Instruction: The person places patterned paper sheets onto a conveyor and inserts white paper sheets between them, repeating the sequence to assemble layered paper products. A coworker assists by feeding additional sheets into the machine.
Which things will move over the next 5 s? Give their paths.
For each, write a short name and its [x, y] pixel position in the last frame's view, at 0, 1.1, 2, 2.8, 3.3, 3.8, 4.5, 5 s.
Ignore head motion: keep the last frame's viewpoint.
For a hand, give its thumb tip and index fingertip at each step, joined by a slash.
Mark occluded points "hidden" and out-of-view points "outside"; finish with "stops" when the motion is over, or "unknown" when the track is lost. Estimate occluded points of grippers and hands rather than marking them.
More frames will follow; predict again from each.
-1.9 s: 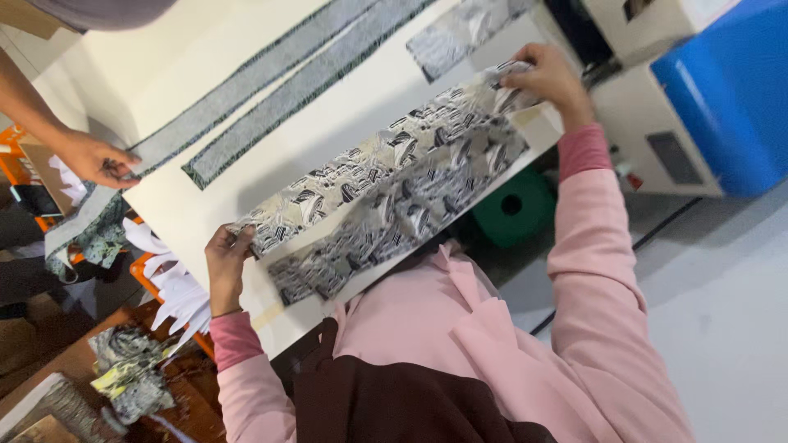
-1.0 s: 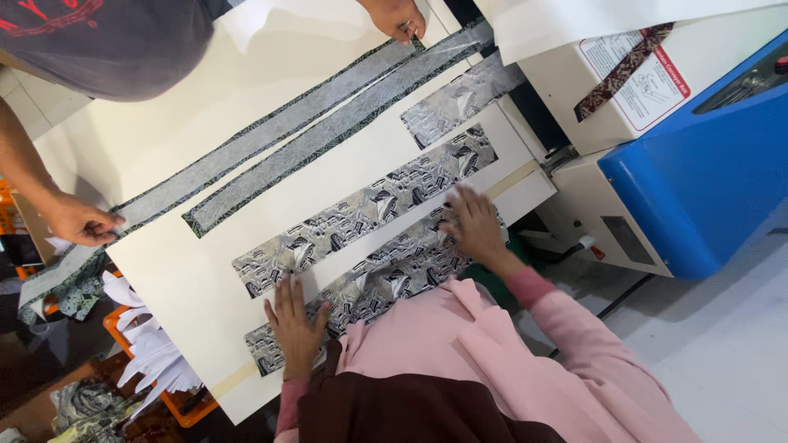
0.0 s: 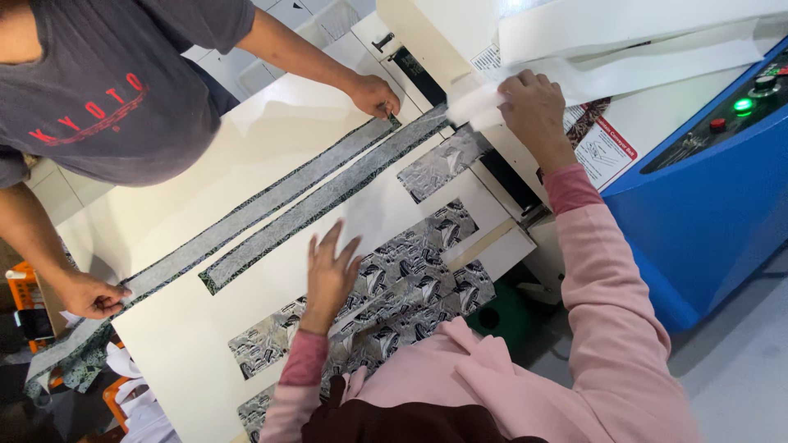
grey patterned strip: [359, 283] [359, 283] [359, 283] [359, 283] [359, 283] [359, 283] [369, 261] [363, 279]
translucent white strip: [616, 76] [552, 109] [429, 213] [366, 271] [364, 276] [359, 279] [370, 259] [363, 277]
left hand: [362, 259]/[358, 238] [453, 130]/[457, 109] [334, 279]/[326, 265] [261, 342]/[254, 333] [259, 353]/[238, 347] [255, 358]/[230, 352] [261, 337]/[234, 338] [276, 354]/[266, 350]
right hand: [502, 104]/[504, 91] [606, 101]/[647, 71] [488, 164]/[476, 113] [472, 222]/[473, 209] [476, 218]/[488, 191] [478, 210]/[496, 185] [490, 189]/[505, 165] [455, 228]/[464, 208]

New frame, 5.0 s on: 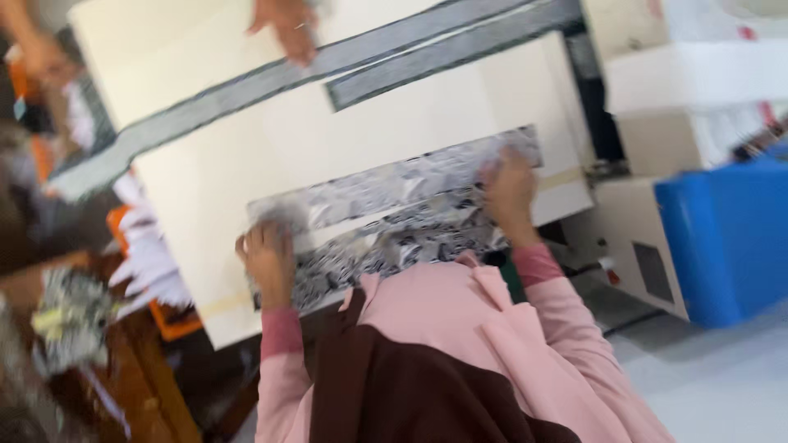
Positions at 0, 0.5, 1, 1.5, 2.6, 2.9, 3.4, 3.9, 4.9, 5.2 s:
grey patterned strip: [394, 185] [449, 169] [462, 165] [491, 153] stops
grey patterned strip: [388, 246] [388, 246] [388, 246] [417, 237] [433, 199] [408, 166] [365, 136] [363, 143] [413, 120] [413, 120]
translucent white strip: [394, 183] [448, 168] [462, 164] [491, 153] stops
translucent white strip: [696, 71] [696, 71] [696, 71] [696, 71] [696, 71] [696, 71] [696, 71] outside outside outside
left hand: [286, 229]/[278, 222] [359, 225]/[351, 205] [379, 218]/[372, 201] [397, 241]/[385, 220] [321, 236]/[320, 228] [263, 226]/[257, 215] [236, 179]/[224, 178] [289, 170]/[268, 156] [621, 86]/[606, 63] [622, 76]/[613, 74]
right hand: [492, 164]/[509, 147] [514, 144]/[566, 130] [530, 134]/[586, 121] [481, 196]/[494, 186] [528, 180]/[509, 176] [535, 116]/[542, 106] [490, 76]/[505, 58] [630, 84]/[646, 71] outside outside

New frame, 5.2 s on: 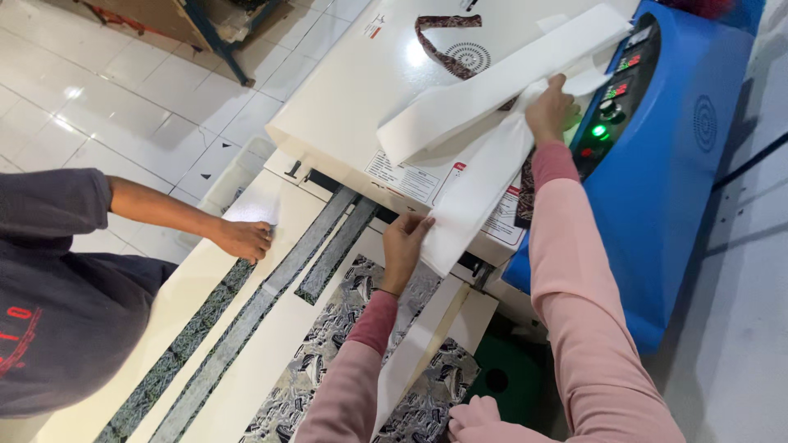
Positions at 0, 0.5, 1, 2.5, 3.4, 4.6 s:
grey patterned strip: [318, 348] [318, 348] [318, 348] [318, 348] [287, 367] [334, 315]
translucent white strip: [492, 172] [519, 129] [463, 169] [292, 381] [295, 359] [337, 313]
left hand: [432, 220]/[428, 220] [450, 187]/[446, 181] [391, 265]/[382, 226] outside outside [331, 401]/[304, 389]
right hand: [535, 94]/[557, 63] [555, 57]/[588, 2] [507, 127]/[496, 127] [374, 258]/[374, 229] [376, 241]/[375, 216] [377, 254]/[401, 215]

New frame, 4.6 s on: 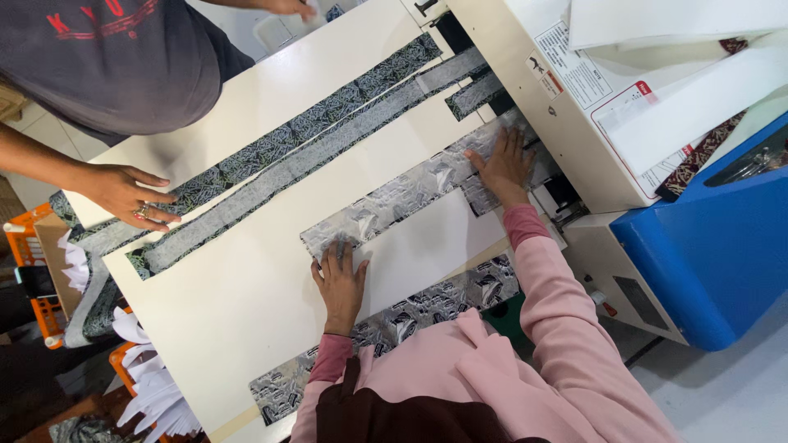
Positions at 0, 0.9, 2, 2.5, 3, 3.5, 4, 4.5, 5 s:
grey patterned strip: [394, 326] [408, 336] [417, 326] [456, 424] stops
translucent white strip: [696, 101] [696, 101] [696, 101] [731, 81] [695, 117] [662, 141] [650, 155] [650, 160] [355, 267]
left hand: [366, 263]/[347, 242] [413, 321]/[411, 308] [270, 346]/[255, 347] [247, 337]/[223, 331] [339, 288]/[323, 267] [429, 281]/[423, 249] [536, 246]/[535, 197] [538, 217]/[533, 204] [64, 430]/[12, 440]
right hand: [465, 151]/[506, 123] [457, 285]/[452, 266] [564, 172]/[582, 157] [640, 121]/[649, 124] outside [506, 202]/[523, 204] [563, 220]/[562, 208] [507, 260]/[534, 228] [609, 191]/[627, 172]

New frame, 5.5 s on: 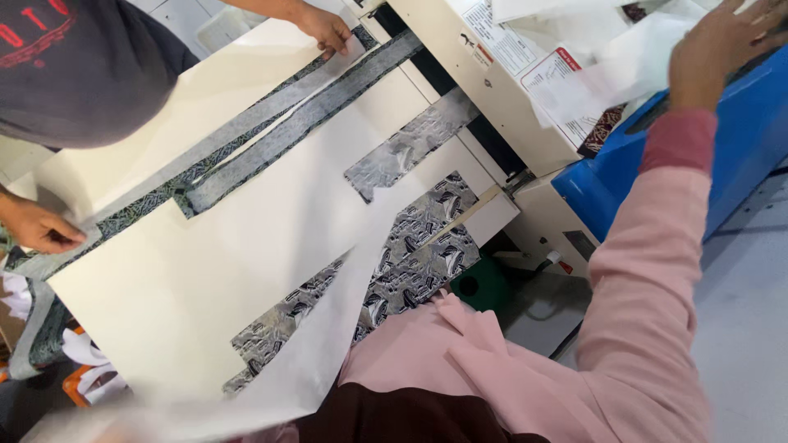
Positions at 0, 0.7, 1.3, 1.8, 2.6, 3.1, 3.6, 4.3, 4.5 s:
grey patterned strip: [384, 252] [384, 252] [384, 252] [384, 252] [307, 277] [310, 276] [342, 263] [375, 238] [377, 241]
translucent white strip: [326, 326] [407, 195] [348, 271] [329, 275] [323, 269] [324, 269] [347, 261] [377, 236] [378, 240]
translucent white strip: [610, 79] [597, 90] stops
left hand: [162, 332]/[133, 332] [349, 309]/[348, 286] [258, 343]/[250, 340] [238, 349]/[228, 355] [234, 350]/[209, 352] [234, 352]/[208, 355] [289, 344]/[274, 333] [333, 316]/[320, 298] [347, 319]/[336, 302]

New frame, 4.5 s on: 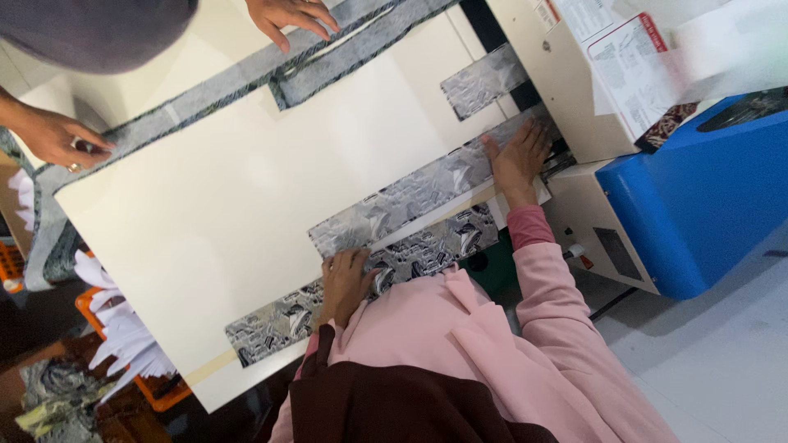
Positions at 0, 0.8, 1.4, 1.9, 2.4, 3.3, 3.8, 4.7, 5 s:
grey patterned strip: [425, 193] [434, 180] stops
grey patterned strip: [382, 273] [365, 277] [306, 189] [313, 196] stops
translucent white strip: [733, 49] [733, 49] [733, 49] [733, 49] outside [357, 174] [335, 178] [307, 182] [314, 190]
left hand: [376, 271]/[367, 251] [344, 298]/[340, 284] [191, 248]/[193, 245] unknown
right hand: [482, 138]/[531, 115] [463, 241]/[458, 224] [420, 107]/[428, 99] [554, 72]/[547, 52] outside [435, 167]/[425, 155] [473, 108]/[477, 97] [428, 95]/[451, 63] [426, 108]/[455, 71]

